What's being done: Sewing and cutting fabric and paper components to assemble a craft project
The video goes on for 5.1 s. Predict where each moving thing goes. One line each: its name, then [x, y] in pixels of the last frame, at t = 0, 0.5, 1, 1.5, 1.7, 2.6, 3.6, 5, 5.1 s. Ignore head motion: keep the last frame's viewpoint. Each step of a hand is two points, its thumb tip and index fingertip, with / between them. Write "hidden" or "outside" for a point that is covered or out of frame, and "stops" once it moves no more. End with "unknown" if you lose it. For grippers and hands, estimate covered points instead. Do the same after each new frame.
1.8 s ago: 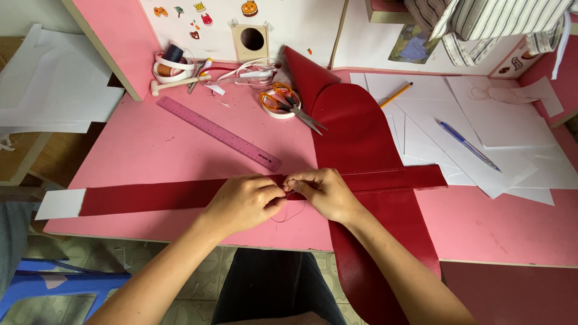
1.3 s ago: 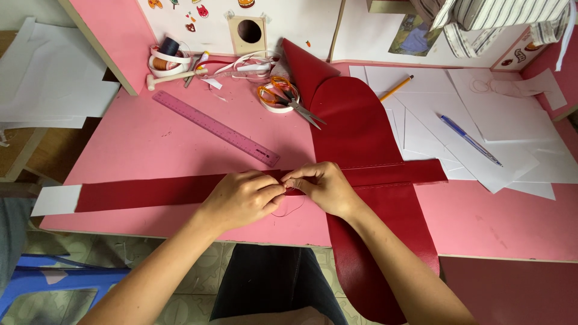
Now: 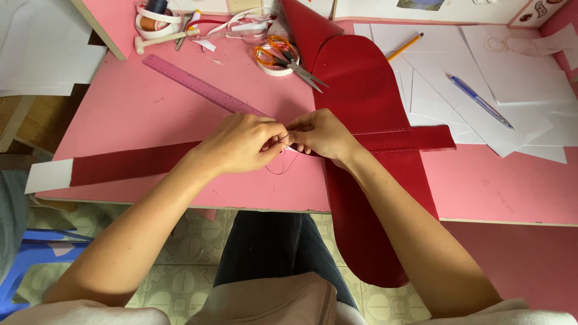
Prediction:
red oval leather panel with white backing and stitched cross strap: [372, 147] [372, 148] [374, 147] [376, 150] [376, 151] [377, 148] [337, 204] [314, 175] [309, 169]
long red leather strip with white backing: [154, 161] [147, 159] [148, 158] [144, 159] [144, 159] [151, 159] [86, 183] [157, 161] [149, 157]
sewing needle with dark thread: [288, 144] [283, 146] [281, 149] [280, 148] [280, 146] [277, 158] [202, 193] [517, 202] [545, 205]
left hand: [280, 144]/[272, 148] [275, 149]/[274, 150] [262, 168]/[259, 163] [252, 107]/[260, 73] [229, 102]/[219, 90] [268, 170]/[266, 172] [193, 197]/[201, 197] [240, 128]/[244, 118] [233, 109]/[214, 120]
right hand: [288, 139]/[284, 131] [287, 141]/[282, 137] [285, 144]/[282, 134] [285, 143]/[281, 134] [300, 135]/[290, 109] [299, 136]/[287, 114] [208, 203]/[206, 190] [533, 212]/[512, 203] [561, 215]/[542, 204]

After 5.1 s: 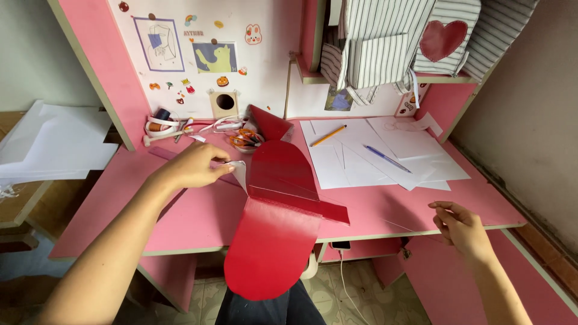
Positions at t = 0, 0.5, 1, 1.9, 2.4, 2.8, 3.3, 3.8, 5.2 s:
red oval leather panel with white backing and stitched cross strap: [283, 202] [282, 186] [341, 141] [317, 200] [340, 187] [339, 186] [338, 183] [326, 180] [338, 183]
long red leather strip with white backing: [172, 202] [199, 216] [289, 199] [207, 237] [209, 212] [162, 178] [194, 166] [202, 157] [202, 157]
sewing needle with dark thread: [431, 208] [443, 188] hidden hidden hidden hidden hidden [292, 163] [310, 151]
left hand: [231, 167]/[218, 174] [238, 140]/[234, 154] [312, 112]/[313, 126] [264, 186]/[263, 181] [238, 183]/[243, 169] [212, 173]/[218, 170] [286, 184]/[291, 174] [294, 145]/[291, 149] [311, 162]/[313, 159]
right hand: [440, 212]/[430, 208] [449, 192]/[439, 189] [348, 190]/[335, 182] [308, 174]/[306, 150] [320, 172]/[309, 161] [322, 173]/[312, 166] [319, 161]/[316, 163] [297, 172]/[296, 173] [313, 149]/[308, 153]

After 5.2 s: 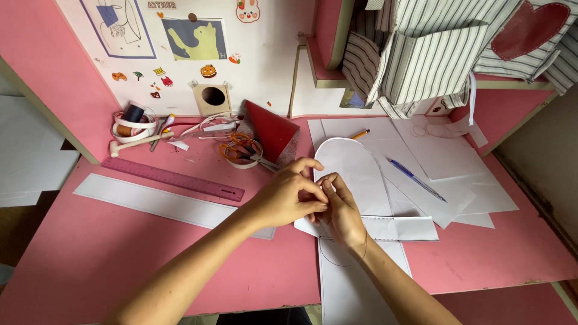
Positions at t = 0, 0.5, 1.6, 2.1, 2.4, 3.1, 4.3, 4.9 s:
long red leather strip with white backing: [172, 207] [172, 207] [172, 206] [176, 198] [186, 200] [186, 199] [202, 203] [202, 203]
sewing needle with dark thread: [322, 185] [307, 193] [314, 181] [315, 182] [316, 180] [335, 165] [327, 194] [314, 204]
left hand: [323, 209]/[326, 203] [266, 217]/[269, 211] [265, 236]/[265, 213] [269, 212]/[271, 198] [293, 217]/[286, 218] [286, 211]/[285, 215] [320, 216]/[316, 190] [310, 213]/[310, 198]
right hand: [326, 181]/[318, 186] [308, 196]/[298, 200] [316, 179]/[307, 183] [317, 183]/[309, 187] [317, 183]/[310, 185] [335, 169]/[326, 172] [332, 189]/[322, 193] [312, 203]/[310, 207]

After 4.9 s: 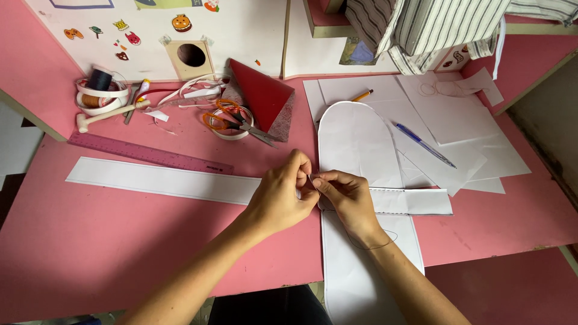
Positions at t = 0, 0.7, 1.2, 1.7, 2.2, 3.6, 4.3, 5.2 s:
sewing needle with dark thread: [312, 179] [315, 176] [319, 167] [321, 165] [313, 169] [314, 175] [325, 163] [339, 166]
left hand: [308, 189]/[307, 173] [293, 186]/[287, 164] [289, 184]/[284, 160] [281, 177]/[270, 149] [295, 183]/[280, 153] [303, 184]/[300, 196] [295, 183]/[293, 184] [296, 182]/[305, 187]
right hand: [309, 178]/[308, 183] [316, 178]/[313, 184] [318, 174]/[312, 175] [320, 173]/[317, 169] [313, 175]/[309, 175] [307, 174]/[332, 199] [324, 159]/[324, 194] [327, 152]/[331, 179]

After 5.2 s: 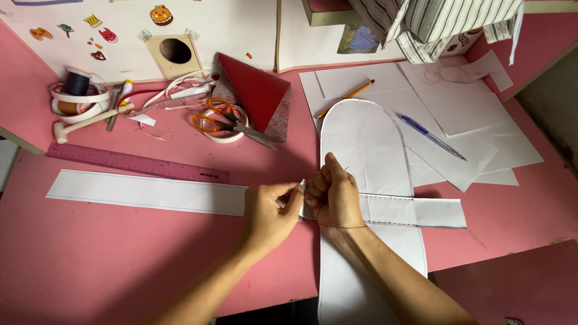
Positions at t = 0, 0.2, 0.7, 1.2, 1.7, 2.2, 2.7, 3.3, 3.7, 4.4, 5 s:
red oval leather panel with white backing and stitched cross strap: [367, 212] [367, 212] [364, 209] [366, 207] [362, 205] [364, 210] [356, 213] [352, 214] [354, 212] [352, 217] [341, 214]
orange-handled scissors: [235, 126] [235, 126] [235, 126] [235, 126] [235, 126] [235, 126] [235, 126] [235, 126] [235, 126] [235, 126] [215, 97]
sewing needle with dark thread: [343, 169] [342, 167] [336, 166] [329, 170] [336, 166] [355, 162] [379, 156] [369, 161] stops
left hand: [298, 190]/[307, 194] [299, 191]/[307, 190] [299, 192]/[304, 187] [295, 184]/[298, 188] [308, 181]/[311, 186] [299, 178]/[306, 187] [270, 175]/[270, 181] [282, 177]/[285, 171] [284, 178]/[288, 171] [291, 189]/[299, 176] [288, 190]/[290, 177]
right hand: [329, 153]/[335, 184] [328, 154]/[335, 181] [325, 154]/[334, 180] [320, 154]/[327, 187] [330, 152]/[340, 181] [357, 149]/[360, 186] [389, 157]/[382, 172] [387, 189]/[381, 188] [446, 246]/[456, 250] [272, 125]/[265, 125] [225, 101]/[214, 65]

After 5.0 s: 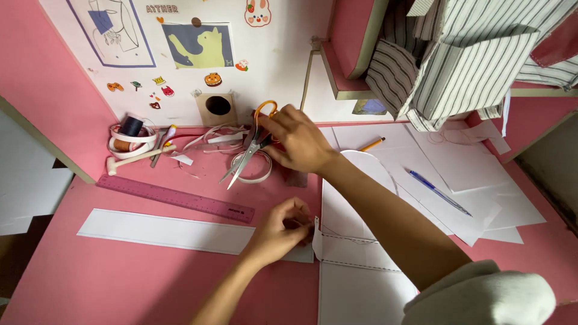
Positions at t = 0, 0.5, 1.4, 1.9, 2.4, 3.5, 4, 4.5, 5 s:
red oval leather panel with white backing and stitched cross strap: [359, 255] [374, 260] [377, 266] stops
orange-handled scissors: [255, 144] [372, 213] [364, 305] [347, 289] [348, 289] [351, 283] [346, 286] [344, 286] [376, 253]
left hand: [310, 228]/[313, 217] [342, 243]/[343, 234] [339, 241]/[341, 236] [330, 243]/[335, 242] [322, 242]/[323, 243] [321, 236]/[325, 236] [322, 236]/[325, 238] [318, 236]/[323, 238] [299, 218]/[304, 215]
right hand: [263, 148]/[259, 120] [360, 235]/[378, 224] [369, 318]/[343, 315] [341, 295]/[328, 290] [344, 303]/[330, 291] [350, 295]/[332, 286] [339, 300]/[329, 289] [338, 304]/[332, 297] [362, 276]/[367, 238]

